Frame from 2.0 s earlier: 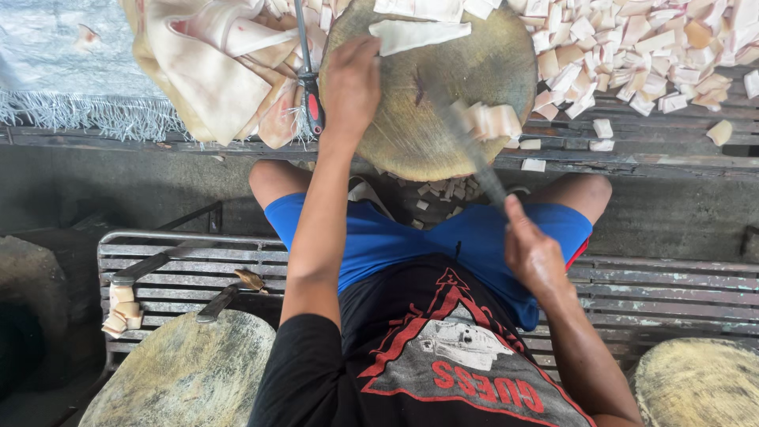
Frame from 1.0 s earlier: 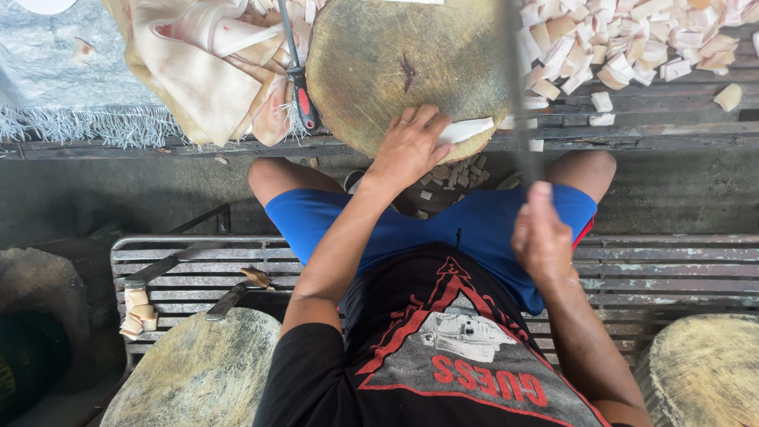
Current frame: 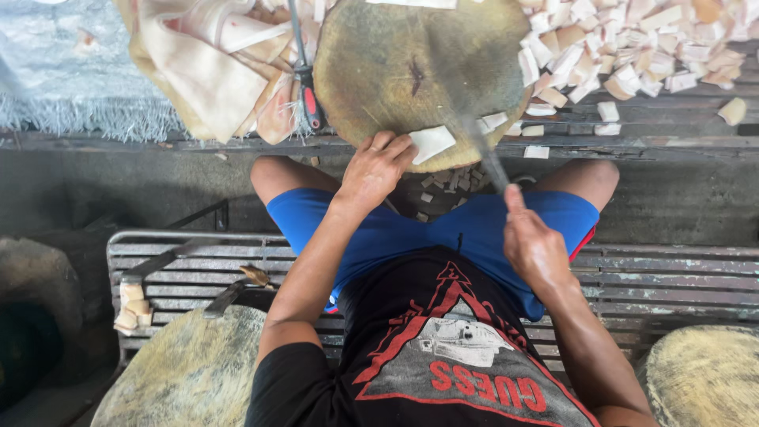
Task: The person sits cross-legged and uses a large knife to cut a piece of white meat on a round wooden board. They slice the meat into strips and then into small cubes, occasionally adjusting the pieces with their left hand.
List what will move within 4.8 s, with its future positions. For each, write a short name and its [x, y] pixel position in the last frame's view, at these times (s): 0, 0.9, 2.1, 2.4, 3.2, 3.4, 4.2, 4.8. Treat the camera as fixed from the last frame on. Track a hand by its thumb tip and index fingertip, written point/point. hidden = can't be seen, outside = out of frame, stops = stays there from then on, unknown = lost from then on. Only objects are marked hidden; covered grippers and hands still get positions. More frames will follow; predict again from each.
large knife: [477, 133] [459, 116] [557, 91] [558, 90] [563, 109] [491, 119] [455, 133] [470, 114]
wide white meat strip: [412, 2] [412, 2] [435, 9] [470, 107] [453, 138] [448, 139] [449, 131] [431, 143]
left hand: [401, 163]/[413, 145] [403, 161]/[412, 145] [439, 38]/outside [465, 124]/[461, 103] [430, 162]/[431, 135] [430, 161]/[430, 138] [434, 152]/[428, 137] [428, 160]/[415, 142]
right hand: [511, 220]/[515, 185] [505, 224]/[508, 188] [563, 190]/[580, 158] [563, 194]/[583, 158] [544, 212]/[568, 188] [527, 216]/[531, 181] [502, 226]/[498, 185] [512, 225]/[522, 188]

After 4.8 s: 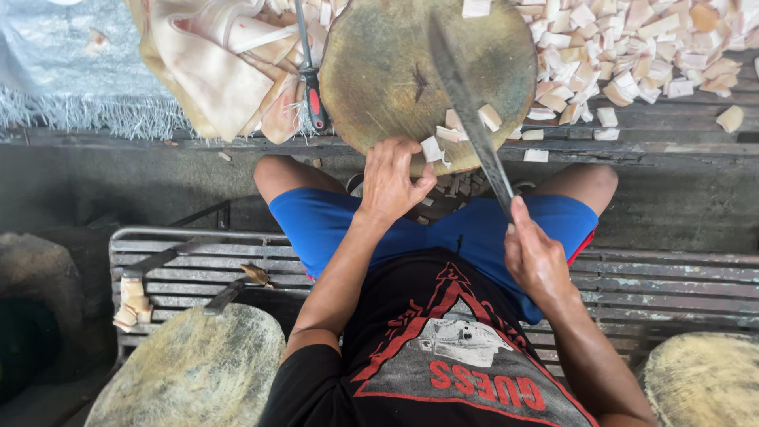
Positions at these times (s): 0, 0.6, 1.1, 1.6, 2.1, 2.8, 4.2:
large knife: [471, 121] [566, 72] [364, 59] [341, 46] [455, 52] [532, 99] [494, 135]
large white meat slab: [216, 69] [216, 69] [216, 69] [216, 53] [342, 51] [495, 73] [477, 94]
left hand: [429, 166]/[417, 148] [435, 140]/[426, 126] [260, 44]/[216, 23] [161, 37]/[153, 27] outside [435, 146]/[405, 76] [397, 114]/[403, 120]
right hand: [511, 232]/[521, 195] [553, 160]/[572, 121] [391, 122]/[392, 77] [374, 118]/[375, 75] [460, 137]/[480, 82] [539, 206]/[556, 171] [518, 230]/[527, 197]

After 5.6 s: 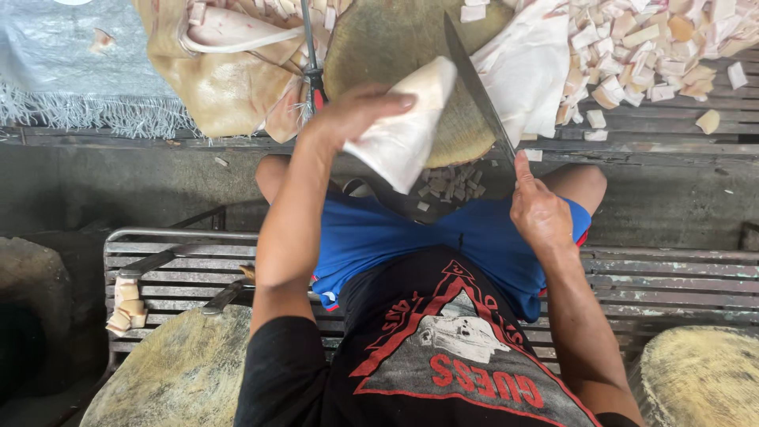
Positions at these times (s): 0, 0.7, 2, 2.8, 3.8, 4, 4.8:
large knife: [486, 104] [488, 92] [457, 125] [590, 91] [490, 98] [454, 100] [451, 103]
square white meat piece: [401, 125] [426, 90] [404, 111] [399, 132] [420, 112] [419, 124] [421, 123]
long white meat strip: hidden hidden hidden [455, 114] [472, 93] [478, 98] [478, 98]
left hand: [408, 96]/[408, 102] [418, 70]/[403, 65] [405, 140]/[375, 115] [404, 163]/[379, 144] [394, 110]/[371, 87] [396, 130]/[376, 111] [396, 133]/[388, 114]
right hand: [519, 190]/[521, 153] [515, 181]/[522, 147] [505, 223]/[505, 185] [536, 202]/[582, 181] [506, 191]/[520, 153] [482, 194]/[488, 156] [489, 188]/[492, 145]

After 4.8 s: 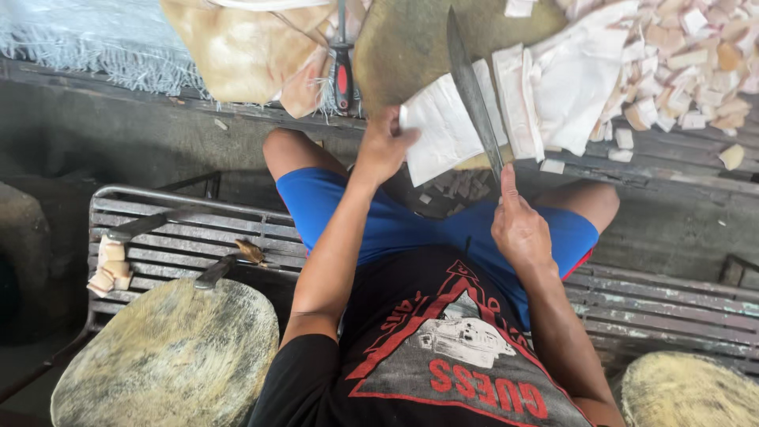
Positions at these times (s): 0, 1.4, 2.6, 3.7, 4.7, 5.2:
large knife: [478, 107] [473, 109] [481, 98] [470, 127] [601, 124] [606, 120]
long white meat strip: [516, 102] [516, 102] [516, 102] [516, 102] [563, 102] [559, 44]
straight white meat strip: hidden [498, 98] [498, 98] [498, 98] [547, 95] [553, 42]
curled white meat strip: hidden hidden hidden [486, 106] [535, 93] [488, 51]
left hand: [417, 130]/[411, 109] [431, 125]/[417, 111] [434, 119]/[430, 110] [425, 152]/[431, 89] [512, 86]/[535, 80] [444, 66]/[490, 18]
right hand: [504, 198]/[514, 155] [500, 201]/[505, 160] [501, 179]/[509, 143] [501, 214]/[512, 172] [564, 203]/[604, 172] [565, 204]/[607, 173]

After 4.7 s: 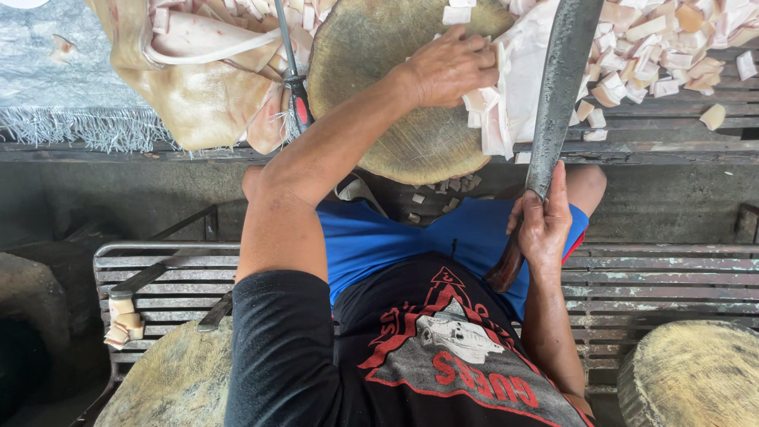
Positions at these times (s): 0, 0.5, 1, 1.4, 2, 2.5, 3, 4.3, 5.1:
large knife: [555, 113] [559, 108] [582, 113] [583, 106] [559, 109] [551, 114] [559, 110] [548, 86] [518, 93]
large white meat slab: [528, 74] [528, 74] [537, 77] [482, 26] [354, 1] stops
long white meat strip: [493, 109] [455, 68] [455, 68] [455, 68] [456, 76] [478, 86] [504, 115] [470, 116] [466, 120]
straight white meat strip: [477, 104] [450, 65] stops
curled white meat strip: [479, 95] [418, 65] [403, 62] stops
left hand: [463, 86]/[485, 76] [390, 78]/[426, 24] [534, 47]/[531, 31] outside [441, 46]/[461, 35] [432, 54]/[445, 47] [455, 107]/[456, 91] [437, 121]/[438, 110] [453, 117]/[451, 101]
right hand: [532, 197]/[566, 160] [533, 198]/[569, 161] [543, 200]/[582, 168] [543, 202]/[583, 169] [532, 198]/[568, 162] [531, 198]/[563, 161] [539, 194]/[571, 156] [550, 192]/[572, 157] [536, 195]/[547, 159]

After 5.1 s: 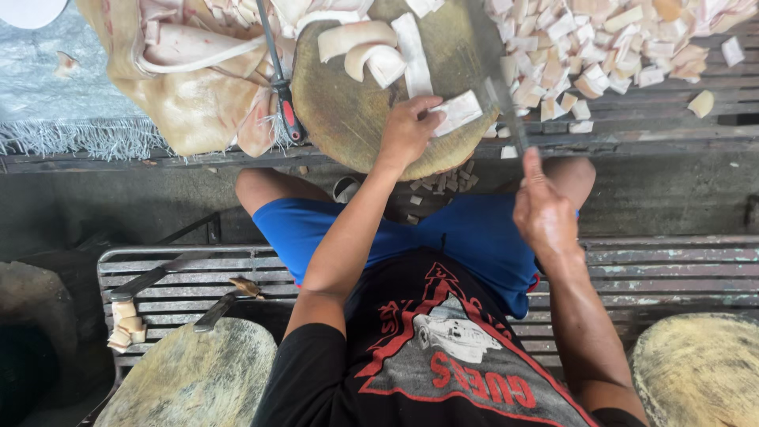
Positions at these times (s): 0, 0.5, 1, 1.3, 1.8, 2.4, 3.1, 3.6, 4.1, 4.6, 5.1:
large knife: [500, 85] [524, 76] [533, 90] [468, 99] [473, 126] [561, 106] [485, 99] [497, 100] [539, 91] [550, 103] [482, 116]
straight white meat strip: [413, 56] [413, 56] [413, 56] [413, 56] [407, 56] [476, 105] [453, 123] [452, 128] [459, 123] stops
left hand: [440, 113]/[438, 98] [453, 115]/[449, 101] [458, 109]/[444, 98] [438, 114]/[425, 98] [422, 106]/[398, 66] [459, 118]/[464, 85] [414, 129]/[413, 109] [426, 122]/[427, 108] [442, 118]/[441, 104] [450, 116]/[449, 103] [388, 84]/[375, 48]
right hand: [527, 186]/[533, 149] [537, 189]/[554, 152] [538, 198]/[559, 164] [505, 203]/[507, 165] [510, 219]/[517, 182] [553, 194]/[573, 160] [517, 201]/[521, 163] [526, 199]/[531, 163] [545, 196]/[566, 162] [547, 205]/[571, 171] [518, 219]/[526, 182]

